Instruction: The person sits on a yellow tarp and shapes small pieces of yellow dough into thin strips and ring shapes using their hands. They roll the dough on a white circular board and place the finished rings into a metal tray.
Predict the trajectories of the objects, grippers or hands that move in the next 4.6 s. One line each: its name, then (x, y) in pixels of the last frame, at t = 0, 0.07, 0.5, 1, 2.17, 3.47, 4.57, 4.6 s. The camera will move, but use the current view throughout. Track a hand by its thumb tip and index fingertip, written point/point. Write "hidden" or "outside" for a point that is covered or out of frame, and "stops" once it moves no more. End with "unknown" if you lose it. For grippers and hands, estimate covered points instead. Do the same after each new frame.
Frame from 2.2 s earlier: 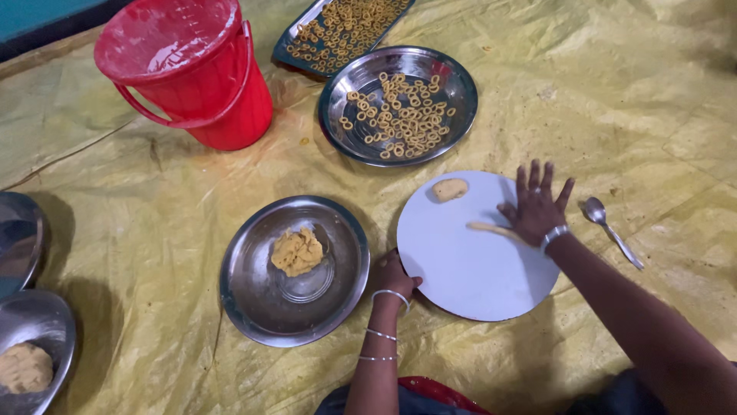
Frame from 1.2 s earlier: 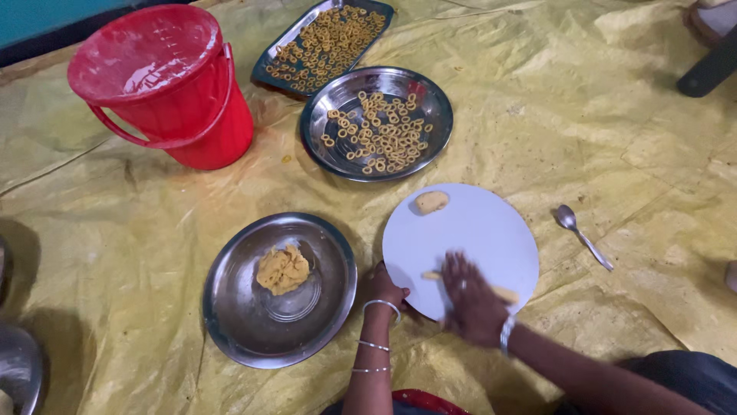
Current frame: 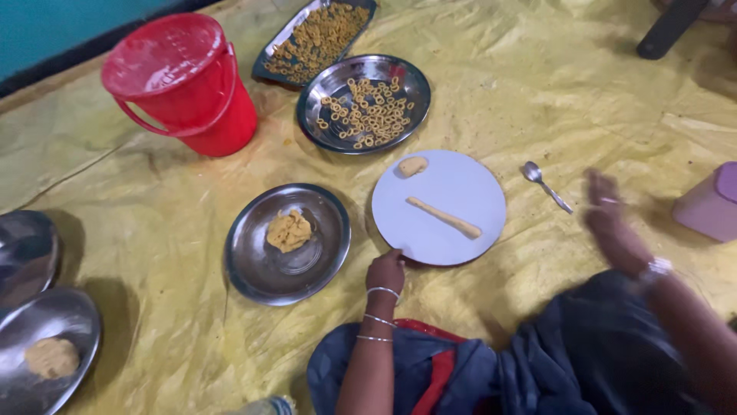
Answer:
tapered yellow dough strip: (444, 217) (444, 217) (444, 217) (444, 217) (444, 217) (465, 192) (463, 207) (454, 211)
left hand: (402, 261)/(400, 250) (399, 272)/(400, 266) outside outside unknown
right hand: (585, 215)/(590, 179) (621, 227)/(627, 191) (700, 294)/(712, 263) outside (555, 112)/(539, 114) (488, 213)/(490, 200) (491, 177)/(486, 175) (493, 172)/(489, 171)

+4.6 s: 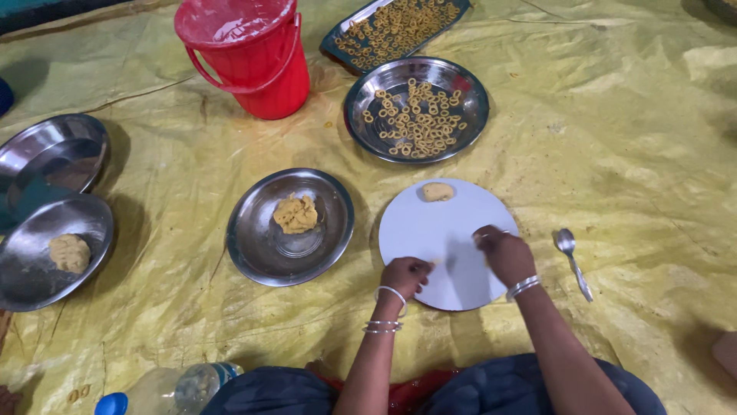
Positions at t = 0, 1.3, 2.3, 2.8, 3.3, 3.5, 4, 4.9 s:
tapered yellow dough strip: (430, 266) (434, 210) stops
short yellow dough piece: (478, 237) (512, 256) hidden hidden hidden hidden (583, 292) hidden
left hand: (431, 264)/(429, 268) outside/(429, 382) outside/(424, 403) (408, 399)/(403, 394) (448, 398)/(446, 394) (432, 370)/(432, 368) (418, 351)/(413, 346) (441, 387)/(434, 372)
right hand: (478, 241)/(476, 238) (514, 238)/(513, 237) (589, 316)/(599, 299) (584, 307)/(587, 289) (579, 308)/(589, 290) (582, 305)/(593, 282) (572, 297)/(577, 280) (501, 286)/(502, 267)

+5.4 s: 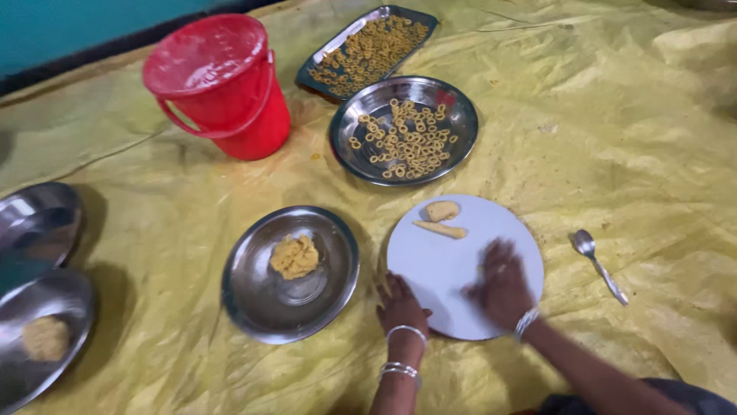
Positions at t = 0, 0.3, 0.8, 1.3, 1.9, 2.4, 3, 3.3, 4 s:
left hand: (428, 313)/(395, 276) (428, 309)/(393, 267) (424, 306)/(399, 266) (426, 305)/(391, 274) (416, 310)/(385, 281) (415, 312)/(373, 278) stops
right hand: (466, 292)/(489, 250) (459, 285)/(475, 238) (471, 265)/(492, 234) (476, 259)/(507, 221) (444, 300)/(468, 255) (435, 322)/(453, 287) (440, 320)/(453, 270) (438, 323)/(453, 266) (439, 315)/(456, 265)

